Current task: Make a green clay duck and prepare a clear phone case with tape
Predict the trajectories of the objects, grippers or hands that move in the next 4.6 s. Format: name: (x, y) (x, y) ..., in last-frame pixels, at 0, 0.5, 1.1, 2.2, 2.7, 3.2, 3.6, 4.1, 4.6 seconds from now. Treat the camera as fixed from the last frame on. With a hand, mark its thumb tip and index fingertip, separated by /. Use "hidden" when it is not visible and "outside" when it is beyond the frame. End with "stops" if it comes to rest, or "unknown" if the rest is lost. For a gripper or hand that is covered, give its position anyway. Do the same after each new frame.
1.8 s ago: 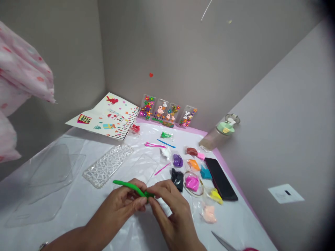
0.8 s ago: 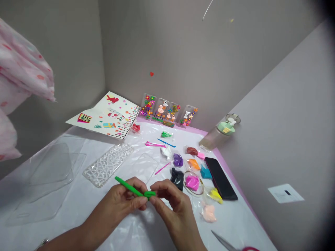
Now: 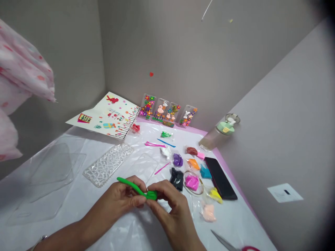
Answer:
green clay piece: (139, 190) (142, 193) (145, 184) (150, 191) (147, 190) (148, 191) (146, 195) (143, 196) (142, 198)
left hand: (149, 197)/(145, 197) (144, 184)/(140, 192) (139, 180)/(137, 181) (145, 193)/(144, 190) (144, 191)/(143, 195) (143, 193)/(143, 196) (143, 198)/(147, 190) (142, 197)/(144, 196) (143, 199)/(138, 199)
right hand: (145, 200)/(144, 194) (146, 201)/(143, 195) (147, 195)/(146, 192) (150, 190)/(143, 190) (149, 193)/(146, 198) (154, 190)/(143, 202) (151, 195)/(141, 212) (148, 200)/(137, 216) (149, 196)/(140, 219)

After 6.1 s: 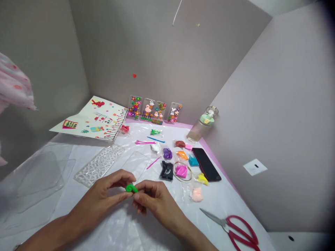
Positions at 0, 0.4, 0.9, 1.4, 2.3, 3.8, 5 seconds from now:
green clay piece: (132, 188) (131, 186) (134, 182) (135, 183) (136, 189) (136, 188) (139, 191)
left hand: (133, 191)/(134, 188) (133, 187)/(129, 189) (131, 189)/(134, 181) (131, 182)/(131, 180) (135, 186)/(135, 185) (135, 181)/(135, 181) (139, 192)/(139, 184)
right hand: (131, 194)/(128, 197) (134, 191)/(133, 193) (136, 187)/(139, 185) (137, 188)/(138, 184) (133, 200)/(137, 187) (132, 191)/(138, 186) (137, 187)/(137, 189)

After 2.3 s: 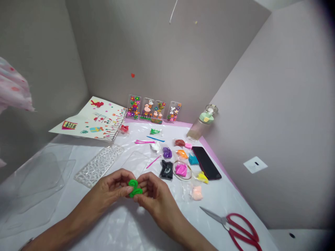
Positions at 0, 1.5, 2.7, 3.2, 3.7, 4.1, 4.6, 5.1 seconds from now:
left hand: (134, 186)/(135, 184) (134, 181)/(134, 180) (138, 191)/(138, 183) (139, 192)/(139, 182) (137, 189)/(137, 179) (135, 185)/(135, 178) (135, 187)/(135, 180) (134, 184)/(138, 183)
right hand: (133, 199)/(136, 187) (131, 190)/(138, 185) (136, 187)/(136, 188) (138, 183)/(135, 189) (139, 182)/(134, 183) (132, 191)/(136, 190) (134, 189)/(136, 186) (135, 189)/(131, 192)

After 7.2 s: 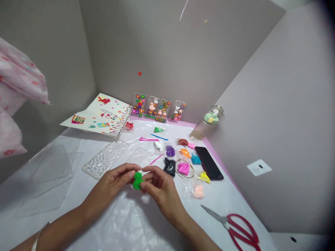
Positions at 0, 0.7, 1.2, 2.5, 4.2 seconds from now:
green clay piece: (138, 181) (140, 178) (137, 180) (151, 185) (154, 181)
left hand: (137, 172)/(141, 170) (141, 178)/(142, 172) (139, 175)/(139, 176) (134, 167)/(135, 166) (165, 204)/(167, 204)
right hand: (138, 184)/(141, 172) (140, 181)/(143, 173) (139, 186)/(138, 178) (155, 188)/(155, 186) (165, 168)/(169, 163)

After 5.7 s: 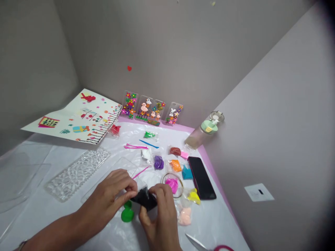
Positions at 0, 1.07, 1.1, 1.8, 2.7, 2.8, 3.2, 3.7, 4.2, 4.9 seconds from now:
black clay packet: (144, 199) (135, 230) (135, 231) (145, 197) (143, 202) (143, 203) (146, 201) (152, 196) stops
left hand: (134, 190)/(132, 198) (138, 205)/(133, 218) (138, 206)/(133, 218) (129, 189)/(134, 194) (129, 193)/(136, 196) (129, 194)/(135, 197) (129, 184)/(126, 191) (128, 179)/(131, 181) (128, 181)/(129, 179) (127, 180)/(124, 180)
right hand: (145, 205)/(147, 194) (143, 208)/(144, 218) (144, 208)/(144, 218) (142, 207)/(147, 193) (138, 209)/(142, 200) (136, 210)/(141, 202) (145, 204)/(149, 193) (151, 195)/(155, 187) stops

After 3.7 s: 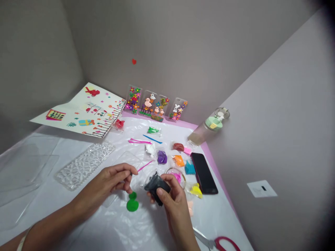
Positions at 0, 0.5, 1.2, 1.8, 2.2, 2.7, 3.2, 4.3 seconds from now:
left hand: (134, 171)/(137, 173) (134, 173)/(135, 171) (133, 172)/(129, 172) (136, 174)/(131, 174) (131, 167)/(130, 177) (133, 172)/(132, 178) (133, 171)/(129, 180) (133, 192)/(134, 197)
right hand: (157, 187)/(159, 180) (159, 187)/(161, 181) (159, 187)/(161, 181) (159, 187)/(161, 181) (158, 187)/(160, 181) (158, 187)/(160, 181) (158, 187)/(160, 181) (163, 182)/(165, 178)

